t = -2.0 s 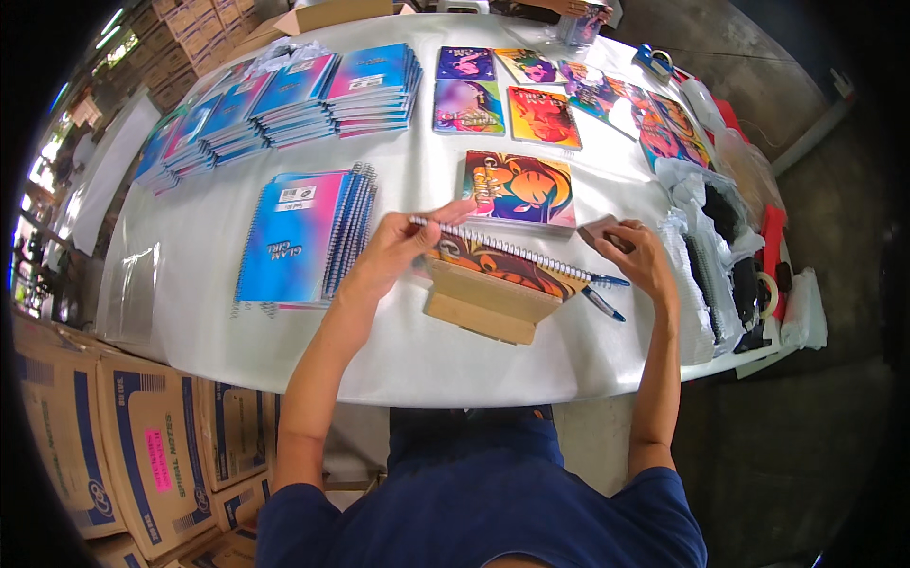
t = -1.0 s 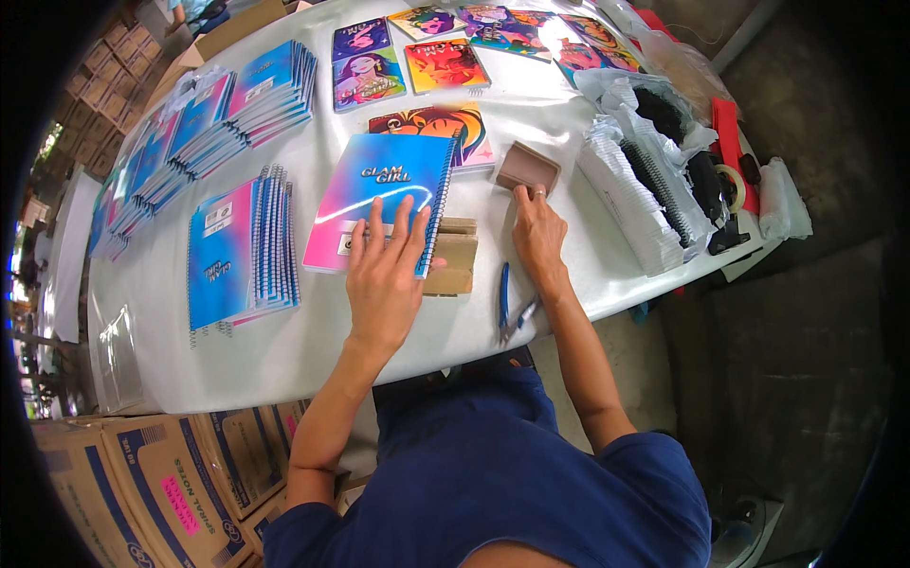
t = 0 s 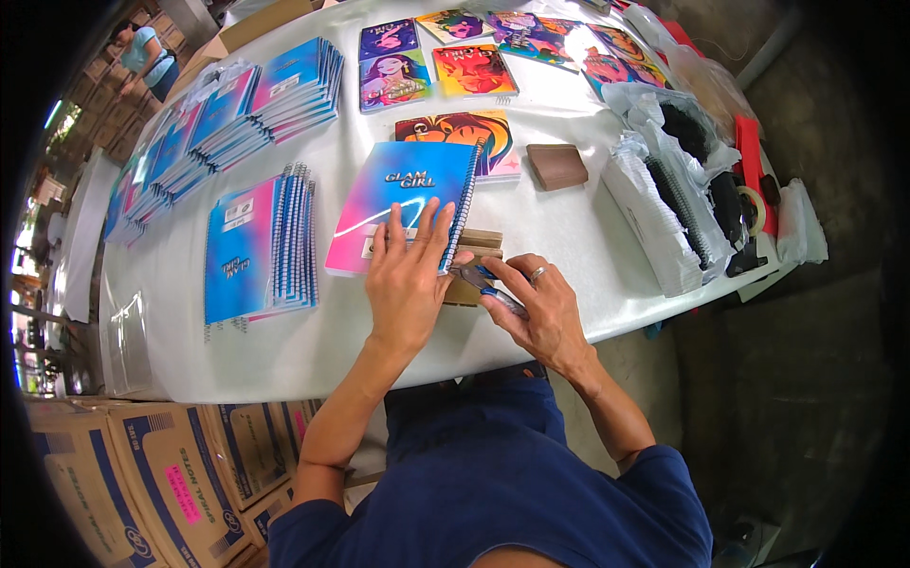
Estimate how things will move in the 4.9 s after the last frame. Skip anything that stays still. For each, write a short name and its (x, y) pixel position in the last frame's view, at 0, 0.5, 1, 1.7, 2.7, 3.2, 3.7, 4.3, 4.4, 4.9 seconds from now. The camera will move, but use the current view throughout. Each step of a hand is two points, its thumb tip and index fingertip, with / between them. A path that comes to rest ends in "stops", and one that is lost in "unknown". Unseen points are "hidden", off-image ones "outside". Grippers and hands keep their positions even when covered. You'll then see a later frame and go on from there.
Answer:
Glam Girl notebook with blue-pink back: (404, 206) (273, 162) (244, 249) (244, 239) stops
Glam Girl notebook with blue-pink back: (461, 136) (461, 136) (461, 136) (456, 149) (463, 142) (444, 145) (450, 144) (448, 142) (446, 141) (421, 142)
blue-handled cutting pliers: (486, 283) (551, 226) (568, 231) stops
left hand: (445, 261)/(448, 204) (268, 217)/(235, 162) (320, 264)/(299, 206) (389, 178)/(378, 140) (389, 202)/(391, 156) (404, 201)/(388, 151) (391, 197)/(372, 148) (384, 195)/(376, 150) (385, 193)/(377, 149) (409, 138)/(422, 139)
right hand: (483, 300)/(487, 265) (561, 236)/(567, 217) (427, 179)/(410, 149) (504, 140)/(523, 135) (510, 142)/(525, 141) (456, 157)/(454, 133) (421, 199)/(401, 187) (419, 192)/(401, 184) (418, 193)/(400, 182) (421, 178)/(407, 145)

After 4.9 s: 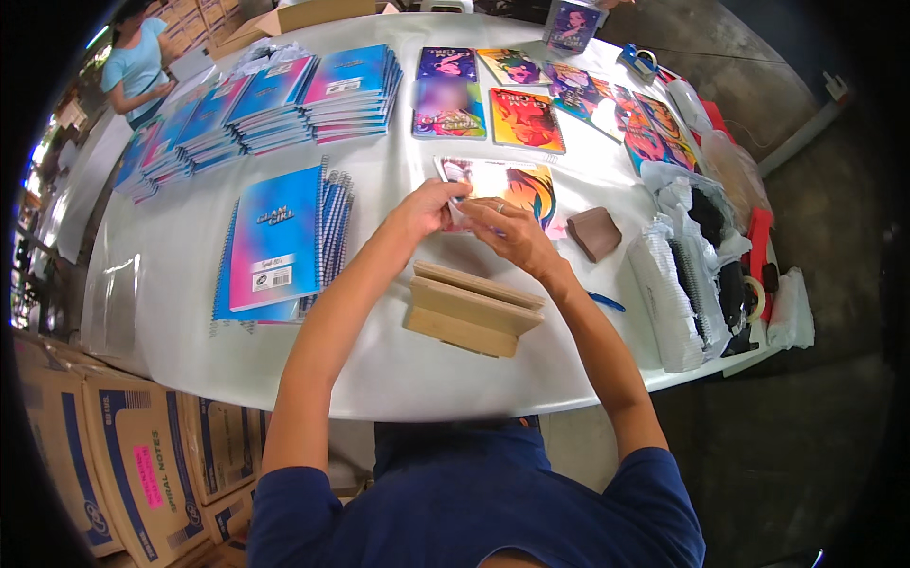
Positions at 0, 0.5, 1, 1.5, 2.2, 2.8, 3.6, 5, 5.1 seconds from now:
Glam Girl notebook with blue-pink back: (498, 193) (548, 279) (496, 293) (515, 297) (515, 297) (488, 293) (488, 295) (480, 292) (488, 292)
brown folded pad: (594, 233) (594, 233) (594, 233) (594, 233) (594, 233) (594, 233) (594, 233) (574, 280) (566, 311)
black spiral coil: hidden hidden hidden hidden (692, 238) (660, 278) (594, 317) (598, 334) (598, 334)
left hand: (469, 177)/(478, 180) (460, 269)/(486, 235) (443, 309)/(403, 217) (394, 277)/(355, 214) (543, 315)/(563, 237) (550, 308)/(568, 260) (559, 315)/(581, 268) (532, 309)/(565, 237) (524, 304)/(567, 239)
right hand: (480, 224)/(476, 188) (570, 312)/(578, 313) (515, 349)/(540, 291) (675, 255)/(686, 253) (691, 236)/(687, 229) (638, 276)/(637, 255) (587, 326)/(587, 307) (590, 266)/(574, 256) (581, 304)/(561, 282)

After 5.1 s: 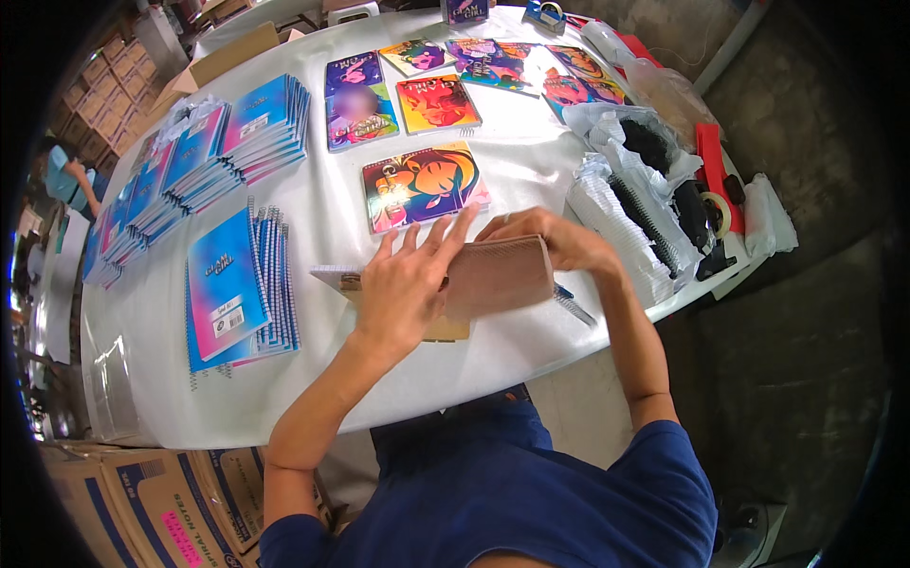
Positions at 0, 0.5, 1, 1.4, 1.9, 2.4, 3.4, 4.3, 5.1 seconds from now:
brown folded pad: (498, 275) (491, 267) (487, 266) (500, 273) (468, 258) (436, 255) (366, 238) (347, 236) (492, 189)
black spiral coil: (530, 289) (529, 289) (529, 288) (528, 287) (511, 276) (485, 271) (430, 263) (407, 262) (405, 252)
left hand: (451, 281)/(465, 205) (433, 272)/(468, 208) (450, 281)/(469, 212) (472, 295)/(460, 212) (455, 287)/(443, 210) (433, 288)/(419, 206) (370, 276)/(312, 200) (354, 269)/(291, 229) (335, 244)/(357, 217)
right hand: (509, 264)/(482, 249) (521, 279)/(504, 236) (491, 322)/(498, 258) (546, 271)/(496, 255) (518, 263)/(475, 251) (492, 260)/(452, 249) (424, 238)/(396, 236) (411, 235)/(392, 234) (507, 206)/(505, 186)

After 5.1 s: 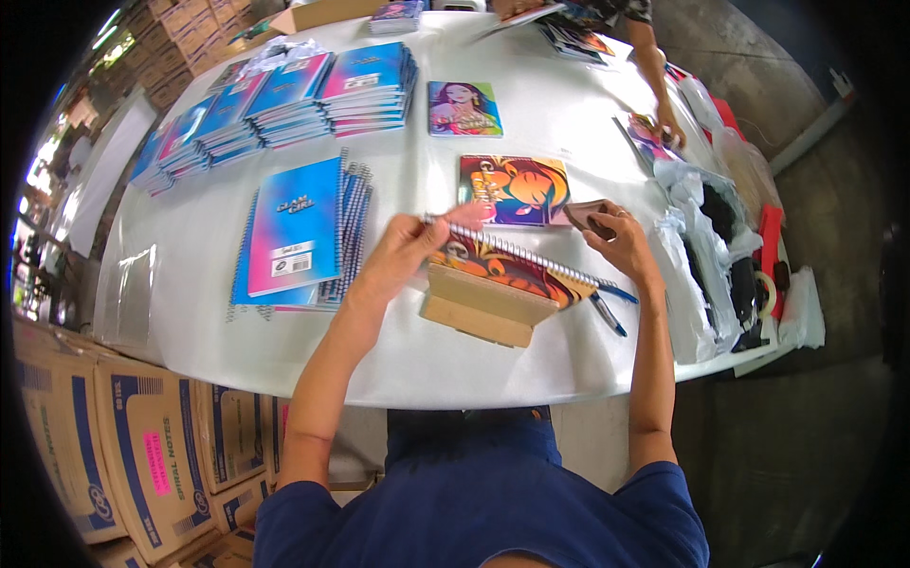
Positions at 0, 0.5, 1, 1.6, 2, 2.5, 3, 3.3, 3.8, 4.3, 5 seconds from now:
Glam Girl notebook with blue-pink back: (509, 267) (476, 244) (474, 239) (303, 127) (332, 151) (289, 239) (283, 234) stops
Glam Girl notebook with blue-pink back: (513, 189) (513, 189) (513, 189) (513, 189) (513, 189) (513, 189) (511, 189) (521, 188) (503, 278) (519, 279) (519, 279)
brown folded pad: (590, 217) (615, 232) stops
blue-handled cutting pliers: (607, 302) (598, 283) (540, 325) (599, 273) (606, 280) stops
black spiral coil: (515, 251) (530, 272) (535, 255) (299, 125) (256, 109) (243, 247) (242, 238) stops
left hand: (443, 221)/(461, 203) (507, 315)/(512, 258) (510, 298)/(522, 252) (281, 195)/(251, 137) (200, 208)/(228, 144) (268, 226)/(264, 185) (426, 222)/(433, 168) (442, 178)/(435, 147) (451, 281)/(431, 220) (409, 262)/(376, 213) (531, 269)/(559, 214)
right hand: (590, 236)/(593, 217) (593, 304)/(599, 280) (533, 344)/(533, 312) (597, 278)/(604, 252) (390, 230)/(391, 178) (533, 174)/(552, 169) (554, 201)/(576, 200) (585, 220)/(599, 217) (557, 321)/(554, 289) (679, 241)/(686, 240) (696, 242)/(692, 245)

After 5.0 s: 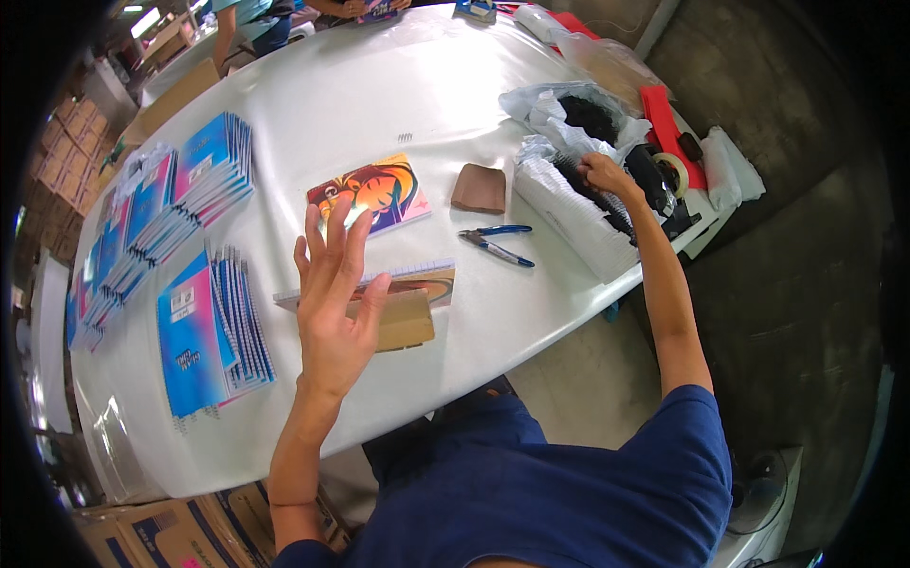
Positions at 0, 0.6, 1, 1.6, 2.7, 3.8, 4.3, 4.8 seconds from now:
Glam Girl notebook with blue-pink back: (391, 285) (391, 285) (391, 285) (365, 291) (365, 298) (348, 301) (355, 297) (357, 298)
brown folded pad: (479, 189) (479, 189) (479, 189) (479, 189) (479, 189) (474, 188) (448, 247) (429, 245)
black spiral coil: hidden (612, 171) (614, 176) (483, 246) (489, 262) (501, 285) (476, 266) (454, 263)
left hand: (376, 277)/(365, 217) (358, 288)/(340, 230) (349, 293)/(333, 238) (437, 274)/(429, 232) (438, 289)/(439, 245) (472, 299)/(468, 239) (443, 293)/(412, 207) (412, 290)/(380, 213)
right hand: (578, 157)/(576, 161) (588, 129)/(580, 134) (590, 131)/(579, 129) (468, 257)/(456, 244) (472, 283)/(464, 267) (482, 214)/(470, 187) (467, 256)/(446, 248) (447, 249)/(425, 246)

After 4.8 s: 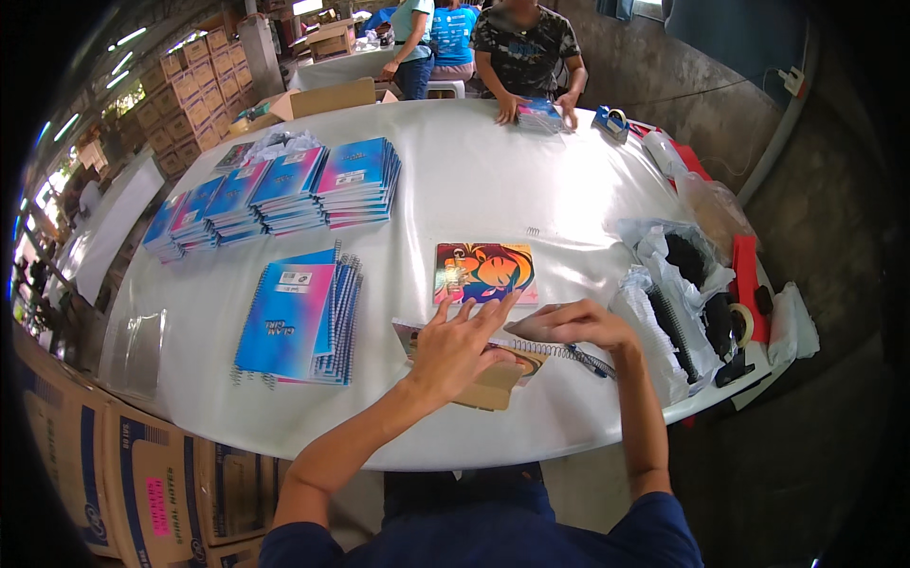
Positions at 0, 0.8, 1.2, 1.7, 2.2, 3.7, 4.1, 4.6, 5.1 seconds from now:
Glam Girl notebook with blue-pink back: (466, 348) (474, 348) (477, 345) (467, 343) (471, 338) (460, 327) (452, 318) (438, 323) (286, 307)
brown folded pad: (535, 329) (501, 330) (516, 309) (465, 321) (440, 311) (578, 297) stops
blue-handled cutting pliers: (593, 362) (593, 362) (593, 362) (593, 362) hidden (580, 342) (517, 389) (509, 381) (561, 351)
black spiral coil: (552, 351) (544, 356) (534, 344) (491, 343) (475, 329) (505, 344) (498, 329) (482, 325) (322, 310)
left hand: (510, 360)/(513, 289) (475, 351)/(471, 277) (461, 346)/(454, 273) (437, 333)/(376, 270) (425, 326)/(374, 275) (488, 395)/(490, 343) (482, 370)/(489, 322) (443, 345)/(461, 303) (311, 369)/(318, 324)
right hand: (552, 337)/(532, 329) (539, 328)/(517, 318) (516, 326)/(495, 315) (499, 314)/(478, 304) (464, 316)/(456, 307) (585, 361)/(591, 332) (514, 405)/(516, 369) (517, 390)/(507, 376) (548, 310)/(551, 294)

